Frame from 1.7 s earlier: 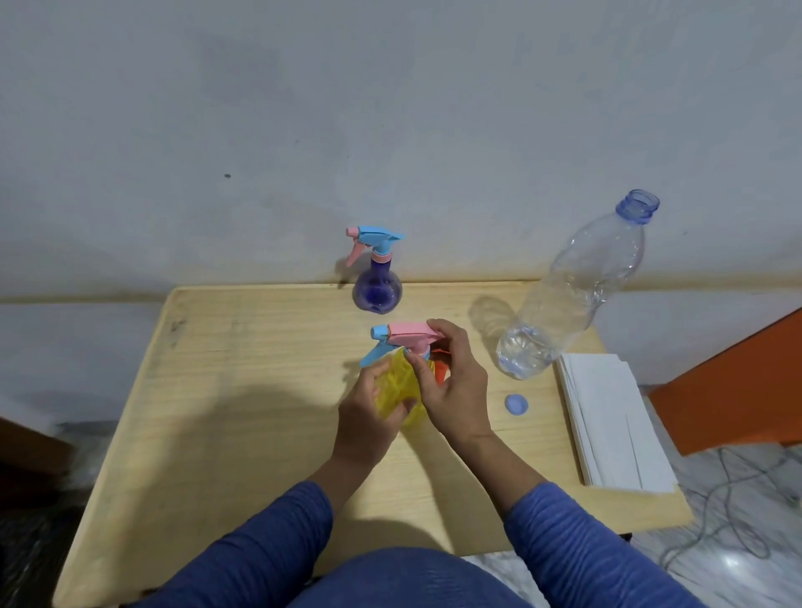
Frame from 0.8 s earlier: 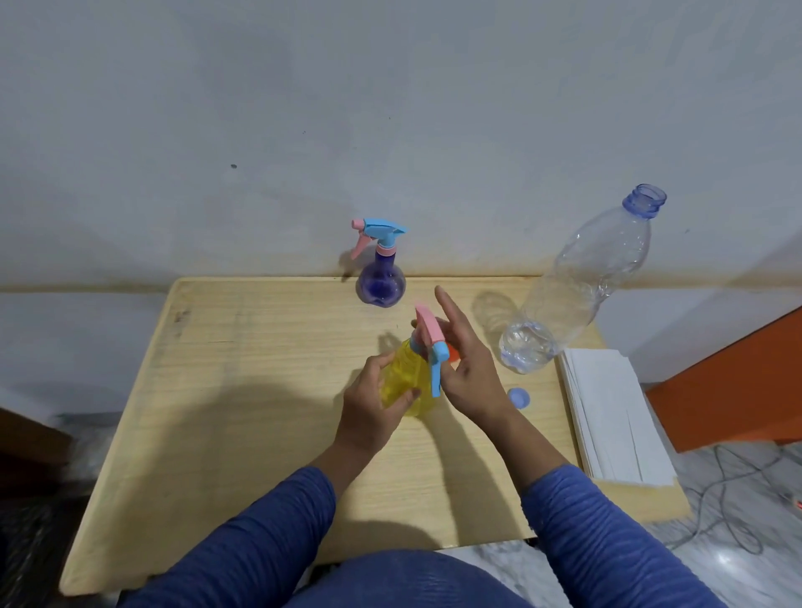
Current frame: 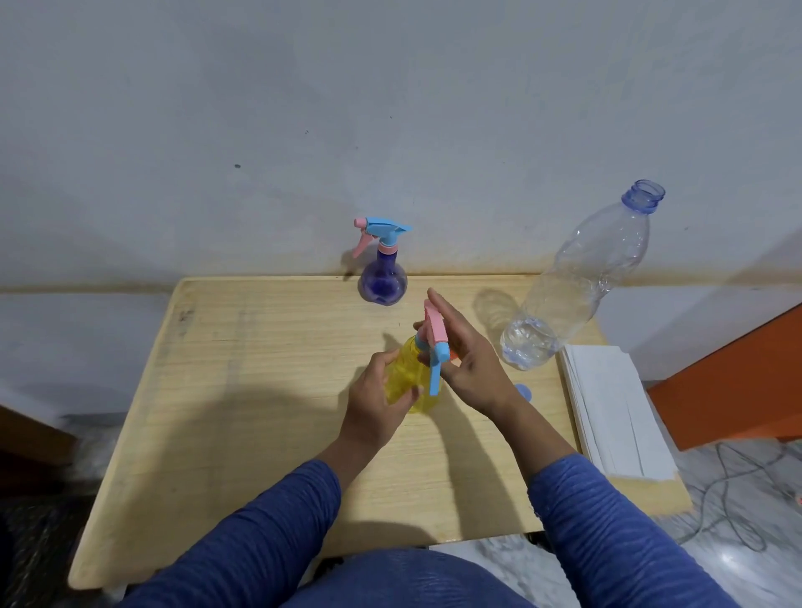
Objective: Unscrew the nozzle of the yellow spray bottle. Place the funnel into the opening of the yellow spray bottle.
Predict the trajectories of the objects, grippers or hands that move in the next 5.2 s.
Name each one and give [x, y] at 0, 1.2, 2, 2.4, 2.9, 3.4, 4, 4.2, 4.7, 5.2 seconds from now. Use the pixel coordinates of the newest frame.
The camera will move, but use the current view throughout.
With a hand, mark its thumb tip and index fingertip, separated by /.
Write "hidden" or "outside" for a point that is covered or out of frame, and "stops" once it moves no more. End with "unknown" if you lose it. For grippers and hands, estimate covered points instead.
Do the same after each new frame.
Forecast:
pink spray nozzle with blue trigger: [435, 331] [459, 153] [477, 314] [466, 313] [456, 315] [465, 321] stops
red funnel: [454, 355] [454, 355] [454, 355] [454, 355] [454, 355] [427, 316] [449, 282] [440, 303] [428, 321] [432, 322]
right hand: [425, 346]/[429, 292] [448, 183]/[485, 135] [473, 332]/[496, 311] [463, 329]/[483, 308] [453, 336]/[464, 304] [438, 328]/[432, 315] [484, 286]/[472, 269] [480, 309]/[463, 297] [464, 342]/[455, 331] [562, 310]/[640, 265]

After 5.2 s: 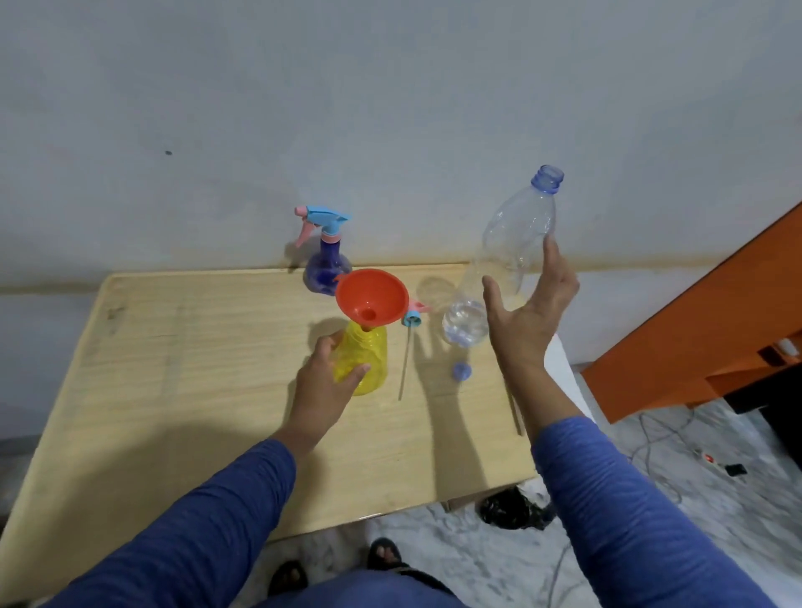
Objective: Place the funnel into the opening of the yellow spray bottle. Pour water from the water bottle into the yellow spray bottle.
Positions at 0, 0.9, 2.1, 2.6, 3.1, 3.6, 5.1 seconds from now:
clear plastic water bottle: [504, 257] [457, 258] [490, 223] [489, 223] [465, 249] [493, 248] [513, 250]
right hand: [487, 280]/[545, 235] [450, 277]/[457, 202] [484, 245]/[425, 232] [483, 245]/[425, 235] [463, 270]/[455, 198] [476, 261]/[545, 194] [396, 320]/[394, 304]

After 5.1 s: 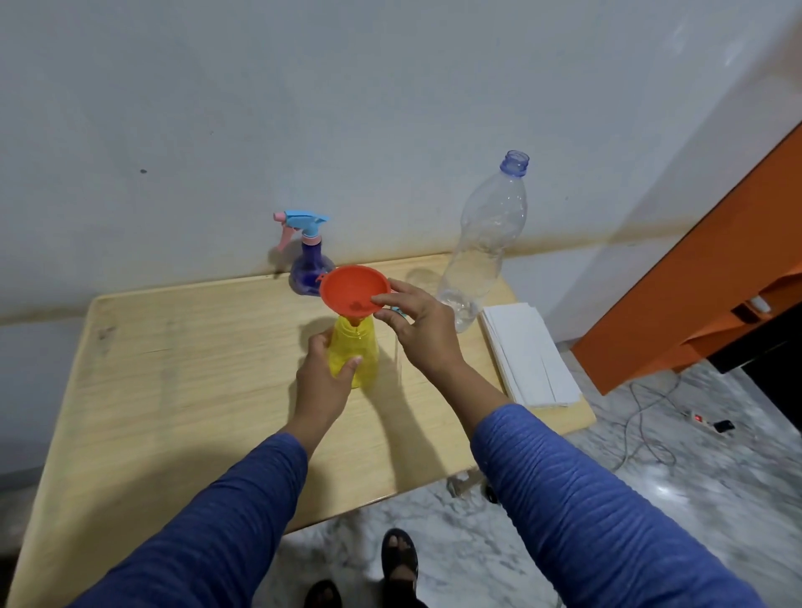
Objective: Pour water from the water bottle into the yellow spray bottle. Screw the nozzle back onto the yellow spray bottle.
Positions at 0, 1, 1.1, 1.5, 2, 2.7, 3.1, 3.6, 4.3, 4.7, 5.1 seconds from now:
pink spray nozzle with blue trigger: [395, 310] [395, 310] [395, 310] [395, 310] [395, 310] [395, 310] [386, 295] [387, 226] [369, 148] [336, 288] [343, 292]
red funnel: [355, 291] [354, 280] [353, 281] [351, 279] [355, 257] [354, 305] [337, 310] stops
right hand: [380, 312]/[376, 296] [377, 291]/[375, 275] [377, 292]/[375, 277] [378, 286]/[374, 275] [379, 256]/[374, 255] [376, 297]/[372, 285] [392, 308]/[391, 299] [398, 245]/[406, 232] [375, 184]/[416, 150] [347, 300]/[364, 237] [349, 314]/[363, 243]

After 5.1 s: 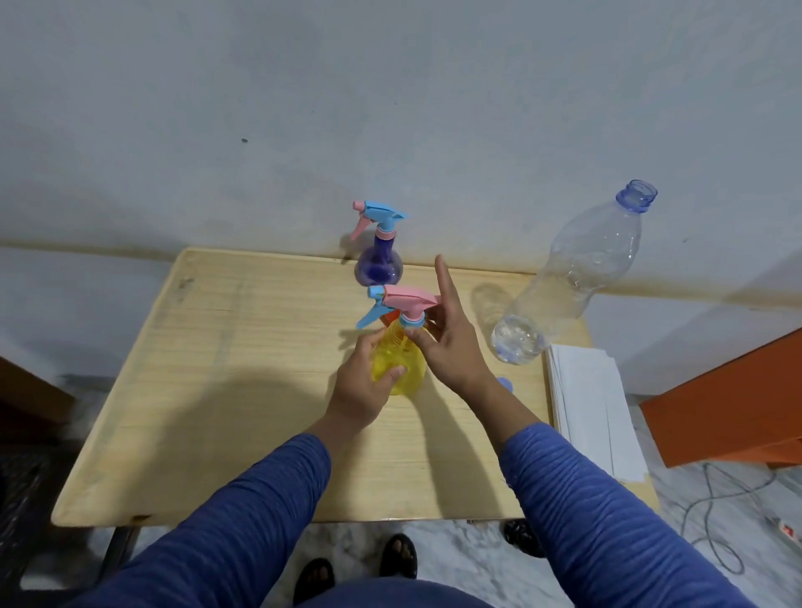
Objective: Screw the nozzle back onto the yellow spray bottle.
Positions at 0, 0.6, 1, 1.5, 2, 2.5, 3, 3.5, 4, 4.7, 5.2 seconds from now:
pink spray nozzle with blue trigger: [403, 301] [415, 289] [418, 290] [418, 293] [425, 298] [419, 297] [419, 302] [418, 300] [419, 300] [424, 301] [426, 287]
left hand: [403, 366]/[386, 332] [404, 367]/[387, 333] [405, 366]/[386, 333] [406, 366]/[387, 332] [406, 368]/[390, 331] [405, 367]/[389, 335] [406, 369]/[389, 336] [404, 369]/[393, 338] [404, 368]/[387, 334] [403, 369]/[390, 334] [406, 376]/[386, 351]
right hand: [405, 324]/[437, 254] [397, 323]/[435, 257] [409, 323]/[419, 269] [412, 323]/[413, 275] [406, 329]/[422, 281] [407, 330]/[418, 278] [404, 325]/[416, 281] [390, 329]/[418, 274] [403, 325]/[426, 265] [402, 325]/[438, 268] [404, 312]/[447, 247]

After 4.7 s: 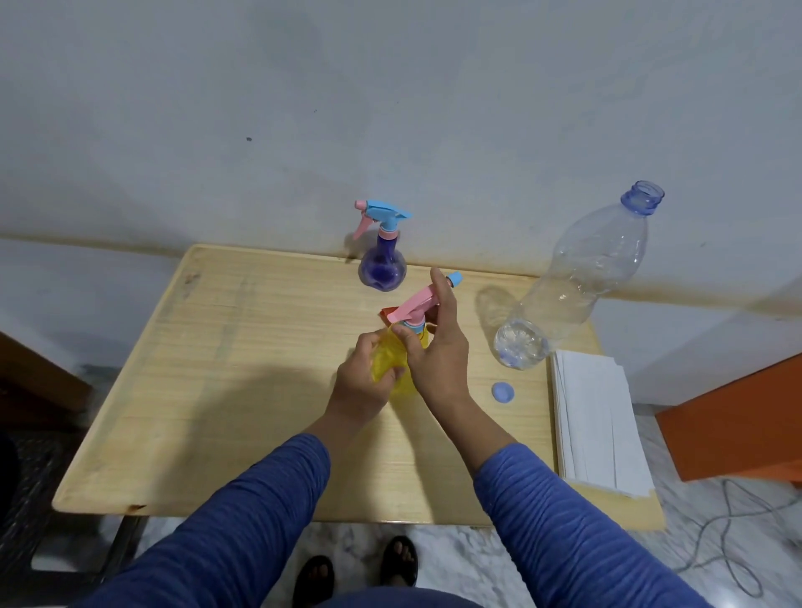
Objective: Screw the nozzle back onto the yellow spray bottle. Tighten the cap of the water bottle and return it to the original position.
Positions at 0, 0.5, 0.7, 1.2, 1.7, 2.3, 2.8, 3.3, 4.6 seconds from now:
yellow spray bottle: [393, 359] [403, 366] [409, 371] [429, 405] [432, 406] [415, 359] [409, 361] [388, 340] [297, 254]
pink spray nozzle with blue trigger: [417, 302] [421, 287] [433, 264] [374, 309] [372, 309] [416, 283] [416, 302] [382, 272] [282, 190]
left hand: [400, 370]/[388, 335] [401, 378]/[383, 352] [333, 384]/[319, 365] [274, 403]/[255, 393] [274, 403]/[255, 395] [301, 396]/[286, 385] [415, 370]/[393, 334] [393, 343]/[364, 318] [294, 251]/[271, 233]
right hand: [397, 326]/[434, 269] [400, 312]/[445, 248] [409, 278]/[426, 235] [370, 316]/[357, 311] [370, 317]/[362, 340] [400, 295]/[395, 275] [406, 360]/[415, 317] [401, 351]/[420, 309] [302, 254]/[304, 223]

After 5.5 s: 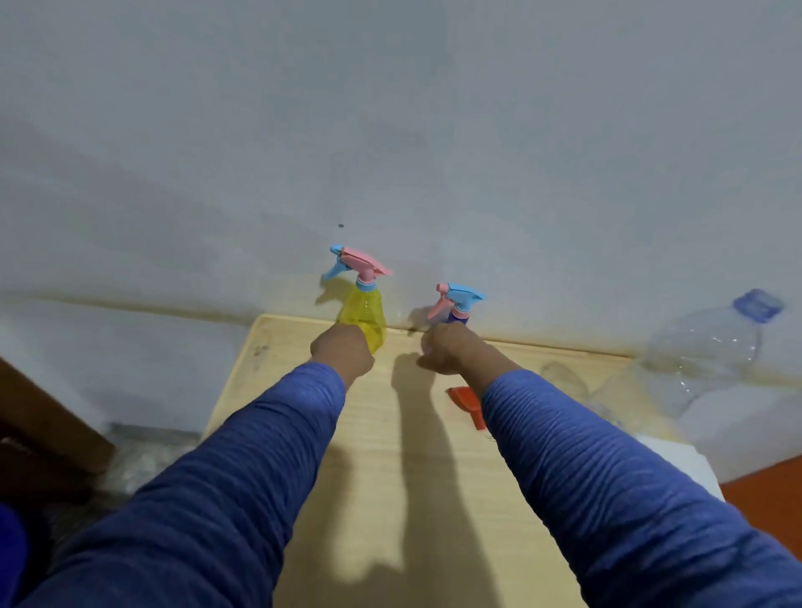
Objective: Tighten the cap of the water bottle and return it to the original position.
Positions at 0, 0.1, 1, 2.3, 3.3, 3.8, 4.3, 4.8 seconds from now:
clear plastic water bottle: [670, 370] [670, 370] [670, 370] [732, 390] [724, 392] stops
blue bottle cap: hidden hidden [602, 490] [779, 299] [762, 303] [765, 304] [764, 305] [747, 305]
left hand: [362, 353]/[351, 348] [380, 357]/[367, 350] [646, 408]/[597, 362] [722, 367]/[697, 309] [712, 370]/[691, 312] [716, 371]/[690, 312] [710, 369]/[684, 312] [701, 389]/[669, 317]
right hand: [416, 358]/[435, 351] [442, 360]/[453, 359] [605, 504]/[605, 460] [775, 313]/[779, 274] [752, 305]/[745, 277] [753, 310]/[747, 290] [746, 304]/[745, 288] [730, 332]/[761, 299]

